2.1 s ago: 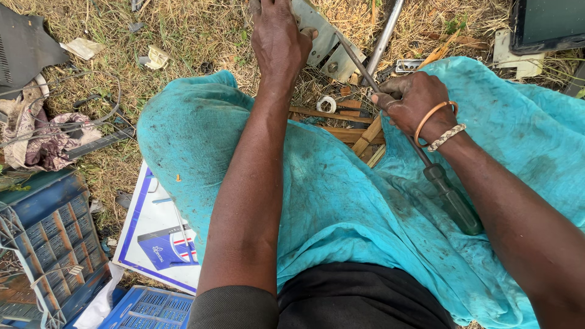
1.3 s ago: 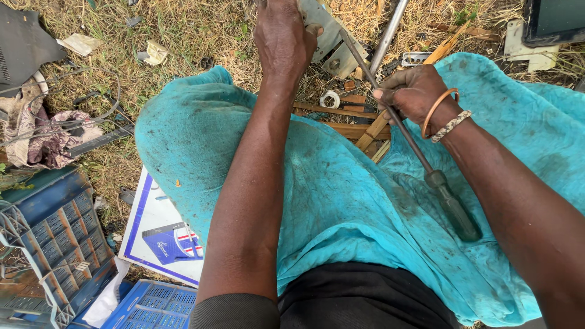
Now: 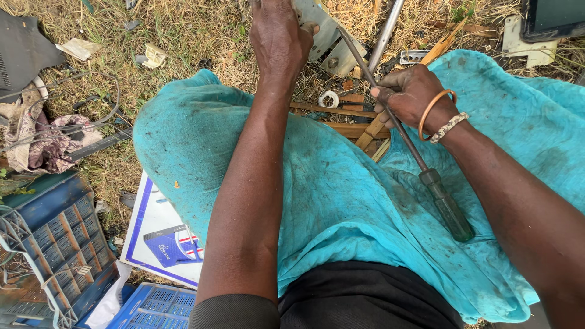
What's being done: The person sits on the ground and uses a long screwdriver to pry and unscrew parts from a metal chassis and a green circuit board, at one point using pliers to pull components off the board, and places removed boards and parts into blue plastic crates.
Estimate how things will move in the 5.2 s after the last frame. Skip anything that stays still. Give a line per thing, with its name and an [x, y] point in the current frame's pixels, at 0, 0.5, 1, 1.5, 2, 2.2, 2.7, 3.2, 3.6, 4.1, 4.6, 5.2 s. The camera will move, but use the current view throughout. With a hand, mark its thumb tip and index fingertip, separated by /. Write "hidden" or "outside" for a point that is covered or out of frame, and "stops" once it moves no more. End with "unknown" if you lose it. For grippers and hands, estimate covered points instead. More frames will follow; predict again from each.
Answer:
long green-handled screwdriver: [408, 141] [407, 142] [406, 145] [403, 147] [413, 128] [419, 93] [427, 54] [439, 106] [447, 92] [469, 60] [435, 56] [438, 76]
green circuit board in metal chassis: [320, 35] [320, 34] [319, 31] [320, 30] [311, 26] [316, 23] [334, 30] [355, 57] [348, 47] outside outside outside
notched metal plate: [314, 24] [313, 24] [313, 23] [312, 23] [304, 19] [295, 18] [310, 54] [312, 40] [313, 28] [315, 11] [341, 27] [342, 30]
left hand: [315, 23]/outside [315, 23]/outside [315, 30]/outside [315, 32]/outside [307, 10]/outside outside [303, 57]/[260, 51] [368, 103]/[360, 64] [346, 86]/[349, 69] [305, 1]/[299, 3] [334, 8]/[325, 13] [345, 19]/[327, 17]
right hand: [374, 91]/[377, 94] [373, 93]/[376, 95] [374, 91]/[373, 98] [365, 92]/[365, 98] [387, 72]/[386, 79] [398, 72]/[397, 79] [412, 86]/[406, 74] [448, 163]/[465, 130] [456, 154]/[474, 123] [487, 130]/[517, 101] [477, 106]/[500, 72] [484, 119]/[501, 94]

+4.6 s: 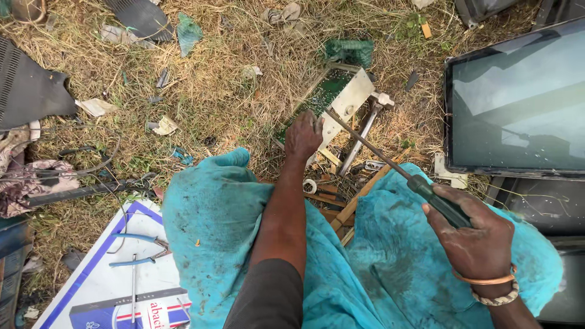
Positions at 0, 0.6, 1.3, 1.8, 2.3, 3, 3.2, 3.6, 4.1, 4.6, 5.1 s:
long green-handled screwdriver: [399, 170] [399, 183] [407, 182] [408, 182] [411, 167] [417, 152] [412, 148] [410, 108] [373, 78] [382, 78] [409, 84]
green circuit board in metal chassis: [327, 110] [328, 111] [327, 111] [327, 112] [327, 111] [329, 106] [329, 107] [334, 95] stops
notched metal plate: [324, 133] [324, 134] [326, 134] [326, 134] [328, 132] [328, 128] [328, 128] [322, 121] [323, 116] stops
left hand: [321, 119]/[312, 120] [328, 128]/[314, 123] [325, 125]/[314, 119] [325, 126]/[314, 120] [331, 130]/[314, 118] [331, 121]/[313, 112] [330, 124]/[314, 116] [328, 110]/[306, 96] [328, 106]/[308, 98] [313, 98]/[311, 94] [311, 95]/[308, 90]
right hand: [428, 209]/[441, 189] [432, 219]/[441, 203] [441, 215]/[449, 200] [444, 213]/[451, 199] [449, 196]/[461, 186] [454, 182]/[489, 164] [453, 176]/[474, 165] [399, 109]/[431, 98] [351, 83]/[368, 59] [359, 77]/[374, 76] [386, 78]/[406, 77]

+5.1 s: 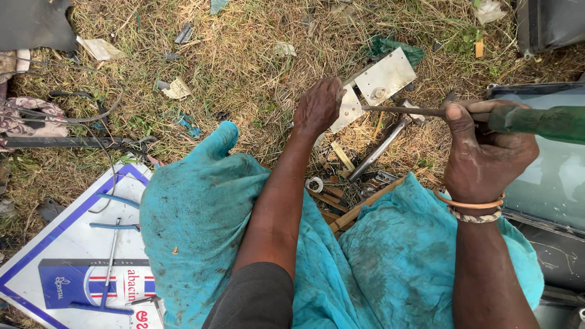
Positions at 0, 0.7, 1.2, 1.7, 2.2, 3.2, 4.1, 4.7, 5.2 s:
long green-handled screwdriver: [475, 116] [504, 126] [523, 138] [536, 147] [546, 148] [410, 151] [424, 133] [426, 153] [420, 153]
green circuit board in metal chassis: [364, 90] [356, 83] [351, 84] [351, 85] [353, 92] [351, 85] [421, 103] [400, 124] [387, 134]
notched metal plate: [346, 110] [339, 105] [335, 105] [332, 107] [333, 110] [329, 107] [385, 127] [373, 145] [392, 128]
small metal piece: hidden hidden [337, 83] [335, 82] [334, 83] [332, 84] [386, 96] [341, 111] [164, 235]
left hand: [340, 89]/[337, 81] [338, 81]/[331, 78] [341, 82]/[326, 81] [335, 82]/[322, 87] [329, 90]/[326, 88] [335, 83]/[319, 84] [384, 85]/[386, 95] [355, 109]/[349, 115] [175, 247]/[173, 230]
right hand: [451, 102]/[473, 107] [480, 115]/[499, 122] [501, 121]/[514, 131] [510, 134]/[519, 141] [528, 133]/[534, 143] [409, 122]/[400, 127] [412, 105]/[417, 110] [411, 127]/[417, 122] [402, 110]/[410, 110]

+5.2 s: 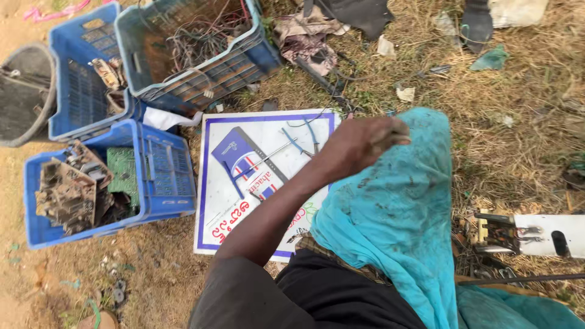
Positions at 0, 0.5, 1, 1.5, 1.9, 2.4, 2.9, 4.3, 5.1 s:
long green-handled screwdriver: outside [580, 249] [575, 246] outside [558, 254] outside stops
green circuit board in metal chassis: [539, 238] [549, 233] [566, 207] [565, 198] [529, 154] [519, 157] [525, 148] outside [496, 165]
blue-handled cutting pliers: [309, 142] [309, 142] [309, 142] [309, 142] [309, 142] [309, 142] [309, 142] outside outside
notched metal plate: [548, 236] [559, 232] [516, 220] [538, 202] [531, 156] [540, 170] hidden hidden hidden
left hand: [389, 145]/[397, 135] [231, 85]/[217, 76] [523, 229]/[530, 190] [541, 187]/[533, 191] [524, 143]/[524, 140] [535, 168]/[515, 153] outside/[583, 160] [581, 168]/outside [542, 206]/[529, 199]
right hand: [576, 226]/[582, 233] outside [565, 224]/[567, 219] outside [536, 242]/[541, 242] [582, 235]/[552, 220] [555, 205]/[547, 200] outside outside

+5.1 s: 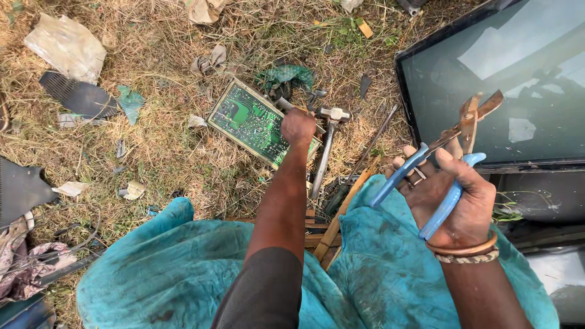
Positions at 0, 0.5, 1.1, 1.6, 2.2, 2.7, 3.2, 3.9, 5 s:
green circuit board in metal chassis: [259, 125] [250, 118] [239, 122] [244, 126] [240, 132] [246, 129] [249, 130] [251, 131] [260, 127]
blue-handled cutting pliers: [445, 151] [427, 135] [331, 180] [299, 203] [302, 186] [325, 172] [327, 159] [332, 160] [341, 190]
notched metal plate: hidden [271, 107] [218, 128] [228, 132] [248, 135] [264, 134] [266, 134] [269, 135] [284, 141]
left hand: [310, 109]/[301, 113] [269, 121]/[268, 126] [217, 140]/[226, 137] [226, 145]/[233, 135] [249, 147]/[252, 139] [267, 146]/[263, 137] [271, 145]/[269, 137] [274, 147]/[267, 138] [285, 153]/[275, 144]
right hand: [447, 157]/[446, 141] [411, 165]/[416, 131] [328, 203]/[321, 186] [298, 228]/[292, 211] [293, 209]/[296, 175] [323, 206]/[335, 159] [329, 194]/[338, 151] [337, 185]/[338, 148] [334, 204]/[338, 193]

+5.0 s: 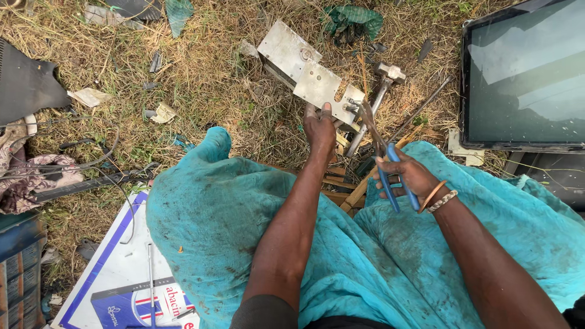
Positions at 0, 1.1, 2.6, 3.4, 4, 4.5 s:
green circuit board in metal chassis: [306, 73] [305, 73] [307, 87] [309, 91] [312, 92] [340, 99]
blue-handled cutting pliers: [382, 151] [374, 134] [352, 141] [327, 153] [331, 155] [352, 134]
notched metal plate: [327, 93] [328, 90] [299, 119] [308, 130] [304, 130] [311, 97]
left hand: [328, 106]/[316, 95] [332, 101]/[321, 99] [291, 104]/[308, 126] [303, 119]/[314, 137] [308, 133]/[313, 142] [302, 100]/[306, 100]
right hand: [378, 161]/[376, 154] [361, 157]/[384, 125] [352, 158]/[345, 153] [322, 154]/[323, 154] [322, 164]/[322, 160] [341, 137]/[339, 140]

